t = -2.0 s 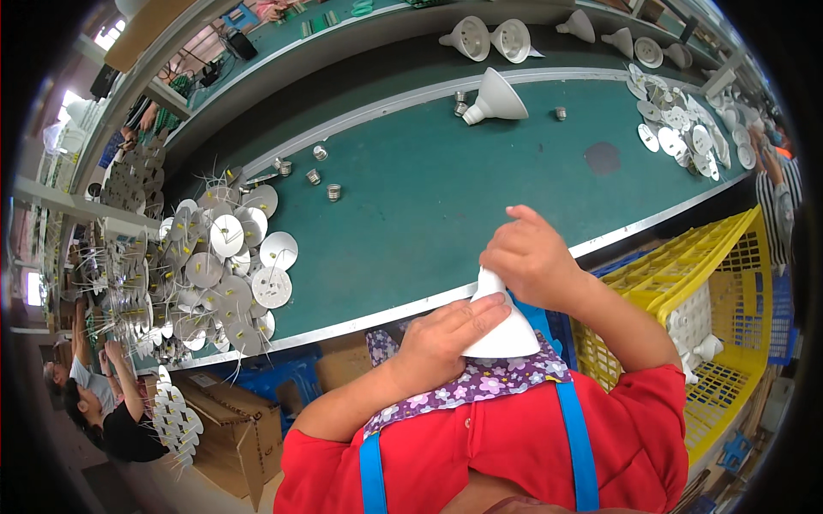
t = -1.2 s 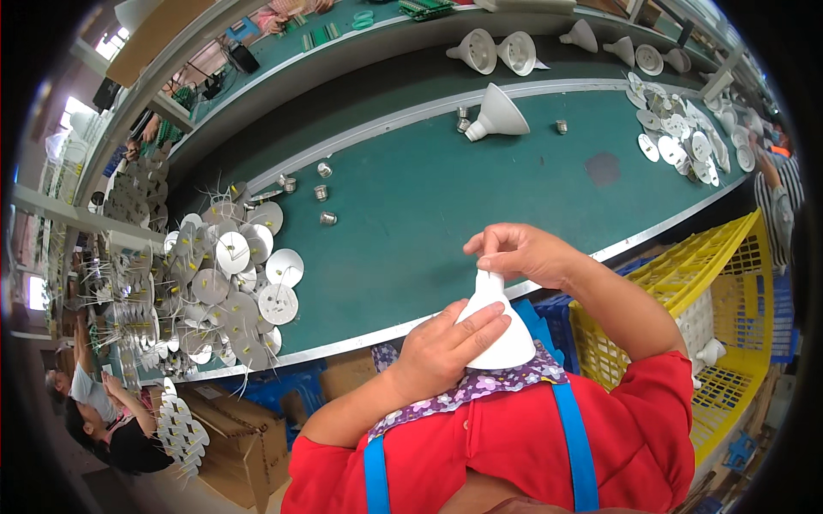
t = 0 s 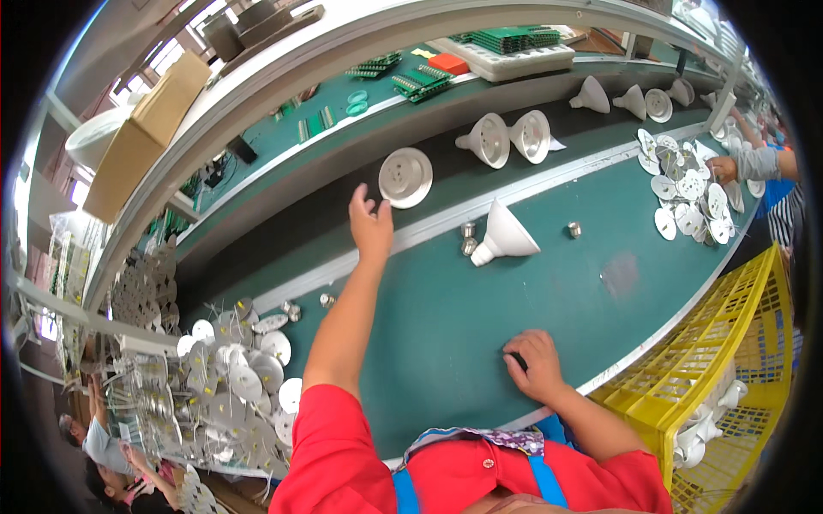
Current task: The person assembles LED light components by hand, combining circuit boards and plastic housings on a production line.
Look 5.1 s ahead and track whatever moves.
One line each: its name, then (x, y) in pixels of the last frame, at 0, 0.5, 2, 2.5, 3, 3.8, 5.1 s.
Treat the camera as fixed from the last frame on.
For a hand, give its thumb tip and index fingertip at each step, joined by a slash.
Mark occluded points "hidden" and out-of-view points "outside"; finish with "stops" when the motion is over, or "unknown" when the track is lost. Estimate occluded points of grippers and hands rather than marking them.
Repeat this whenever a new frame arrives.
white plastic lamp housing: (504, 235) (503, 243) (339, 468) (339, 468) (339, 468) (412, 275) (451, 457)
round LED board with wires: (292, 394) (292, 394) (332, 379) (449, 445) (461, 454) (548, 372) (518, 433)
left hand: (380, 203)/(359, 190) (317, 430)/(305, 419) (326, 379)/(324, 370) (445, 429)/(462, 422) (454, 437)/(468, 430) (374, 259)/(371, 273) (434, 406)/(450, 360)
right hand: (510, 359)/(511, 350) (536, 241)/(539, 231) (517, 374)/(516, 360) (477, 445)/(474, 414) (491, 466)/(476, 425) (554, 386)/(558, 342) (536, 437)/(529, 411)

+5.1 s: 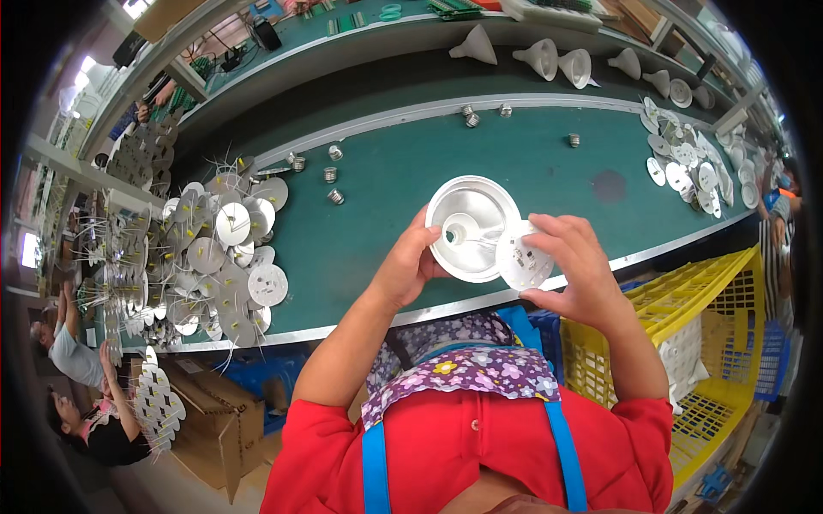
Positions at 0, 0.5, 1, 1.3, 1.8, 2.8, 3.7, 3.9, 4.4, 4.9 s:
white plastic lamp housing: (471, 229) (475, 248) (478, 257) (477, 259) (484, 266) (479, 269) (463, 345) (473, 349) (464, 358) (463, 360)
round LED board with wires: (525, 256) (502, 258) (486, 264) (488, 264) (484, 265) (477, 269) hidden hidden hidden hidden
left hand: (439, 226)/(454, 199) (451, 249)/(466, 212) (459, 252)/(476, 225) (444, 258)/(473, 243) (482, 277)/(472, 237) (471, 281)/(463, 246) (442, 359)/(464, 343) (452, 360)/(478, 347) (467, 354)/(492, 344) (470, 355)/(490, 347)
right hand: (534, 290)/(533, 242) (525, 293)/(508, 247) (513, 293)/(493, 253) (510, 272)/(502, 225) (507, 262)/(523, 243) (502, 267)/(514, 248) (519, 360)/(501, 327) (494, 285)/(490, 281) (499, 288)/(505, 286) (511, 251)/(517, 260)

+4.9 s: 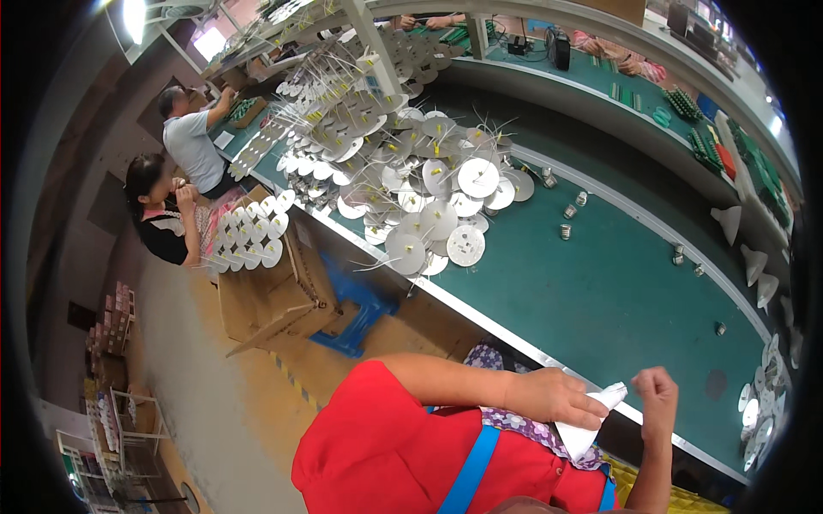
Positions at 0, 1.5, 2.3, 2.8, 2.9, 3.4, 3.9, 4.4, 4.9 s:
white plastic lamp housing: (586, 419) (719, 230) (709, 210) stops
heap of round LED boards: (457, 206) (457, 206) (457, 206) (457, 206) (457, 206) (455, 190) (516, 209) (597, 261) (610, 262)
left hand: (573, 421)/(594, 425) (711, 219)/(720, 216) (597, 272)/(605, 241) (371, 245)/(345, 236) (391, 242)/(358, 228) (445, 243)/(413, 217) (523, 254)/(512, 234) (605, 341)/(599, 302) (574, 371)/(594, 331)
right hand: (647, 373)/(644, 382) (674, 357)/(681, 355) (676, 345)/(679, 340) (509, 99)/(506, 105) (479, 99)/(479, 108) (460, 151)/(447, 145) (509, 176)/(492, 176) (569, 229)/(551, 227) (615, 193)/(609, 194)

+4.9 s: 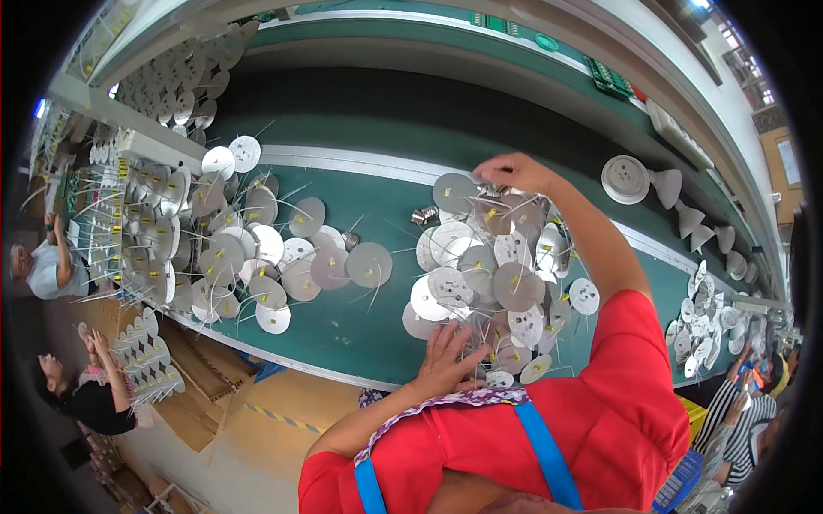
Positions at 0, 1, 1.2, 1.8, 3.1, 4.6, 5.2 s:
heap of round LED boards: (491, 276) (441, 301) (441, 301) (441, 301) (441, 301) (516, 304) (536, 313)
heap of round LED boards: (276, 254) (276, 254) (276, 254) (299, 250) (335, 267) (377, 261) (377, 261)
left hand: (478, 384)/(486, 353) (237, 338)/(213, 339) (199, 328)/(187, 328) (266, 292)/(240, 283) (278, 258)/(253, 254) (456, 396)/(479, 381) (479, 396)/(506, 385)
right hand: (487, 175)/(479, 172) (301, 141)/(301, 136) (232, 147)/(233, 136) (254, 186)/(255, 187) (274, 226)/(268, 225) (497, 202)/(495, 190) (571, 237)/(569, 219)

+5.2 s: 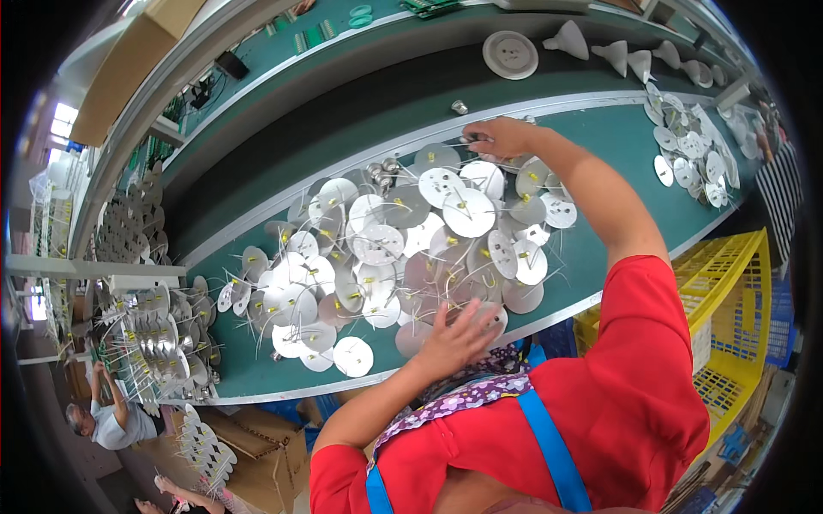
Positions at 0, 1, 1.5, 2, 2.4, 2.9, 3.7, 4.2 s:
heap of round LED boards: (478, 238) (472, 237) (493, 234) (488, 203) stops
bunch of white lamp housings: hidden hidden hidden hidden (657, 318) (657, 318) (642, 313) (628, 318)
white plastic lamp housing: hidden hidden hidden hidden (666, 375) (666, 375) (666, 375) (669, 347)
left hand: (484, 352)/(499, 327) (466, 355)/(479, 342) (468, 363)/(477, 349) (453, 359)/(466, 357) (498, 372)/(519, 367) (663, 354)/(679, 344) (634, 311)/(657, 312) (620, 319)/(632, 322)
right hand: (473, 150)/(465, 137) (464, 114)/(451, 104) (518, 125)/(529, 131) (705, 316)/(697, 305) (648, 391)/(645, 389) (653, 382)/(660, 381) (651, 389)/(658, 384) (650, 356)/(668, 344)

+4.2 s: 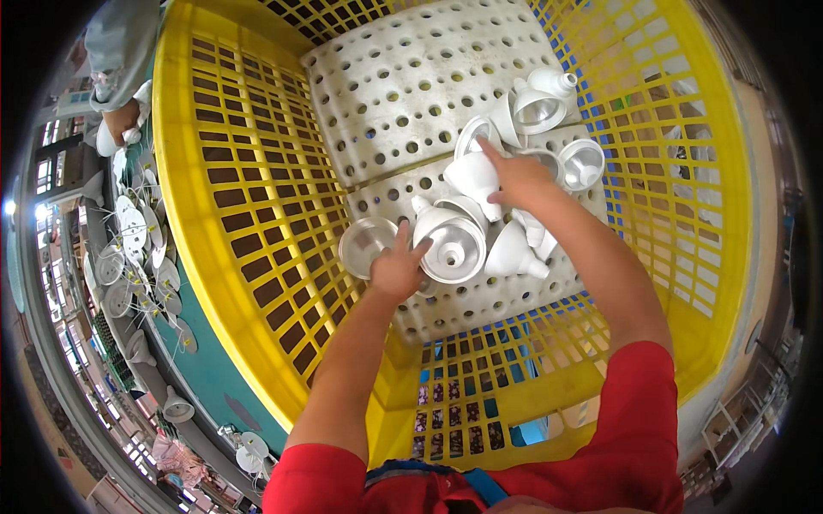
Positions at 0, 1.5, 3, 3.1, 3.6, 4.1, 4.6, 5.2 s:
bunch of white lamp housings: (422, 244) (410, 268) outside outside outside stops
white plastic lamp housing: (476, 179) (592, 264) outside outside outside outside outside outside
round LED board with wires: hidden hidden outside outside outside outside (366, 500) (357, 472)
left hand: (416, 277)/(428, 239) (381, 291)/(397, 275) outside outside outside outside outside outside
right hand: (495, 203)/(484, 140) (592, 261)/(597, 250) outside outside outside outside outside (373, 487)/(342, 490)

